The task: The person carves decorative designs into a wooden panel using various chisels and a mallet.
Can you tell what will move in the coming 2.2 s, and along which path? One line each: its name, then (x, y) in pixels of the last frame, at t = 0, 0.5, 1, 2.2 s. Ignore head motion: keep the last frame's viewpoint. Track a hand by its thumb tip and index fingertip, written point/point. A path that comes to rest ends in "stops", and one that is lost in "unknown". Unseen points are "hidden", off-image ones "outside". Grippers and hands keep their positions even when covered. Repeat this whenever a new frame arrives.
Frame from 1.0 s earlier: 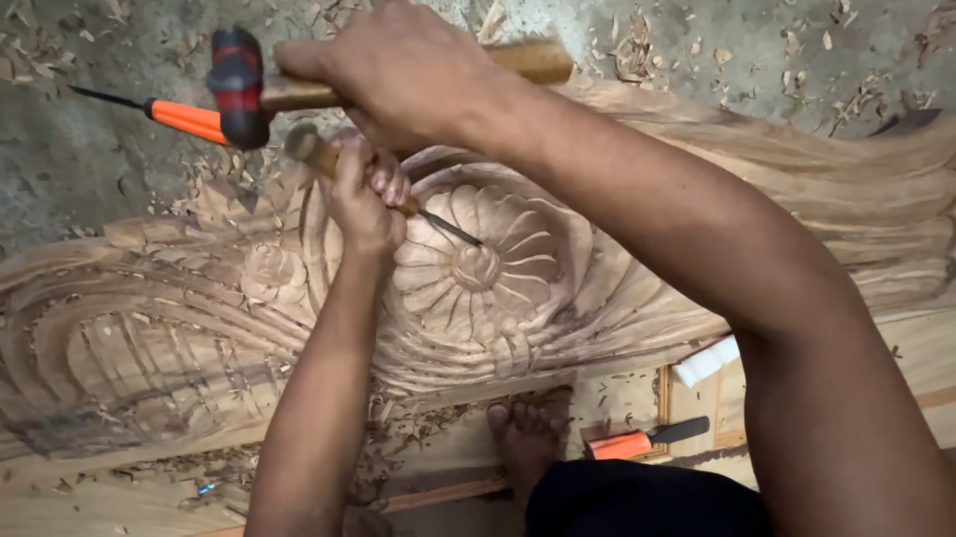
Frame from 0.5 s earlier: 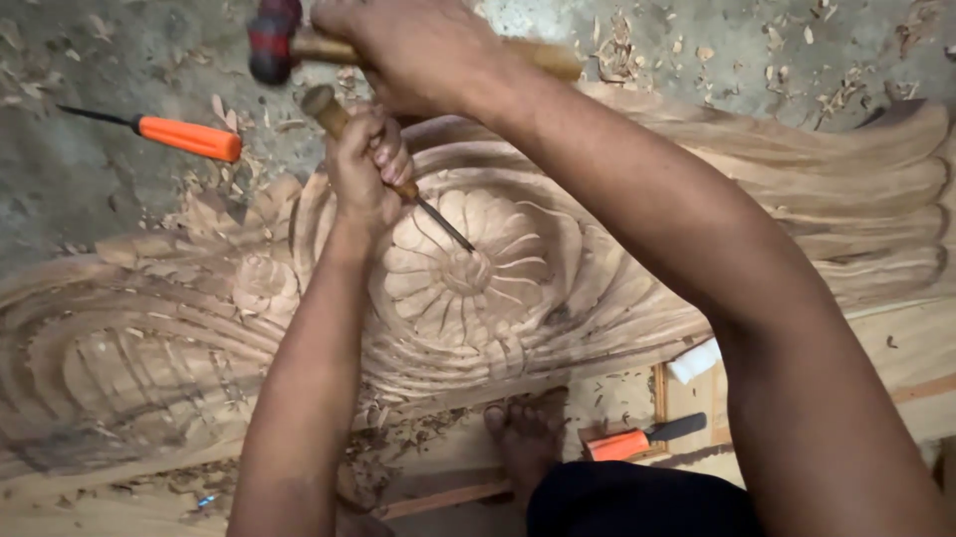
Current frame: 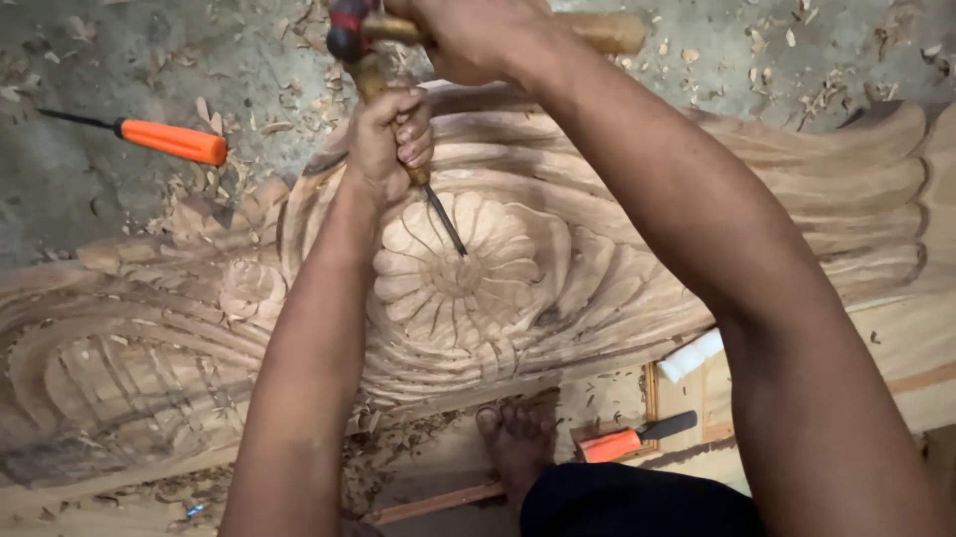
red and black hammer with wooden handle: (426, 30) (447, 32) (467, 34) (597, 23)
wooden-handled chisel: (408, 154) (424, 154) (439, 158) (505, 161)
left hand: (411, 91)/(400, 101) (409, 63)/(398, 50) (440, 65)/(433, 61) (556, 87)/(548, 76)
right hand: (429, 51)/(390, 32) outside/(433, 7) (476, 50)/(440, 39) (591, 76)/(590, 56)

